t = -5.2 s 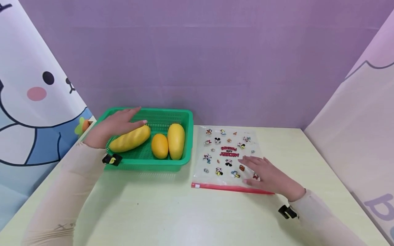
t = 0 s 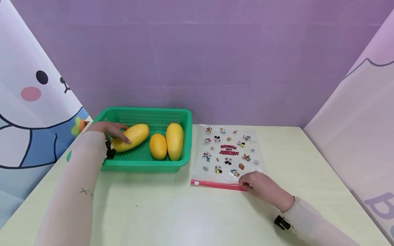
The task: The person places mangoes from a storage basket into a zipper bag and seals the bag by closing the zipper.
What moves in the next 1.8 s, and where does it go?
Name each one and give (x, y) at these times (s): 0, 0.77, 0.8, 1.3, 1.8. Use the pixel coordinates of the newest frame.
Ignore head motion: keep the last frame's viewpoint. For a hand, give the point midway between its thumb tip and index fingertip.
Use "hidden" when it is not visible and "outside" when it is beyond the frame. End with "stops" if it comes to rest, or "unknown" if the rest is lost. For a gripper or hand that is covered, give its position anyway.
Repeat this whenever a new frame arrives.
right hand: (241, 189) (242, 185) (242, 185) (243, 181) (243, 178)

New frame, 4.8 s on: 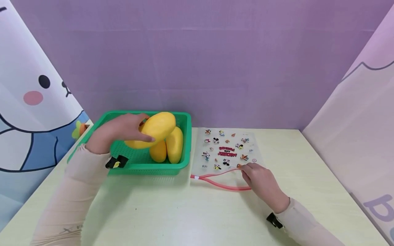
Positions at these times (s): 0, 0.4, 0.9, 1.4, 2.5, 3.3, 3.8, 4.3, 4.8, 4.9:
large yellow mango: (151, 131) (158, 134) (166, 138) (175, 145) (192, 170) (200, 185) (207, 189) (213, 191) (215, 189) (216, 188)
left hand: (151, 131) (157, 134) (163, 139) (172, 146) (187, 171) (194, 187) (201, 190) (206, 193) (211, 190) (211, 189)

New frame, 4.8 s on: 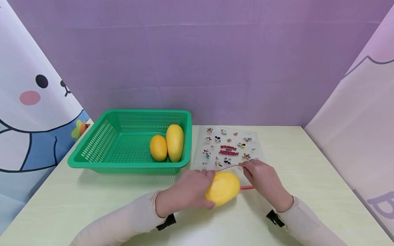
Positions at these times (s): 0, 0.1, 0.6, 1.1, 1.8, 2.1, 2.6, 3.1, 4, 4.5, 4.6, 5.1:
large yellow mango: (217, 189) (218, 188) (221, 185) (223, 184) (225, 183) (225, 183) (226, 183) (227, 182) (228, 177) (226, 175) stops
left hand: (213, 191) (213, 190) (215, 187) (216, 187) (218, 186) (218, 187) (220, 187) (223, 186) (225, 179) (225, 174) stops

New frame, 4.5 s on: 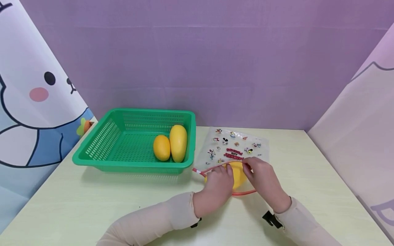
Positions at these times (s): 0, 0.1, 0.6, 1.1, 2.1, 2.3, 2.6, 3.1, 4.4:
large yellow mango: (229, 177) (229, 177) (229, 175) (229, 175) (232, 172) (232, 172) (233, 171) (234, 171) (234, 167)
clear cartoon-print zipper bag with red zip: (234, 158) (234, 158) (234, 158) (235, 157) (240, 157) stops
left hand: (228, 176) (228, 176) (229, 176) (229, 176) (231, 173) (232, 173) (232, 173) (233, 173) (235, 169)

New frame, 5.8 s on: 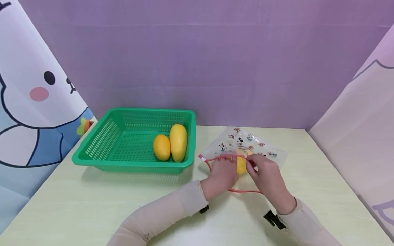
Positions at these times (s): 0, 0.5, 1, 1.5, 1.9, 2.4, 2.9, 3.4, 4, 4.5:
left hand: (236, 165) (237, 171) (238, 180) (234, 180) (227, 171) (212, 156) (201, 144) (194, 139) (188, 133) (181, 129)

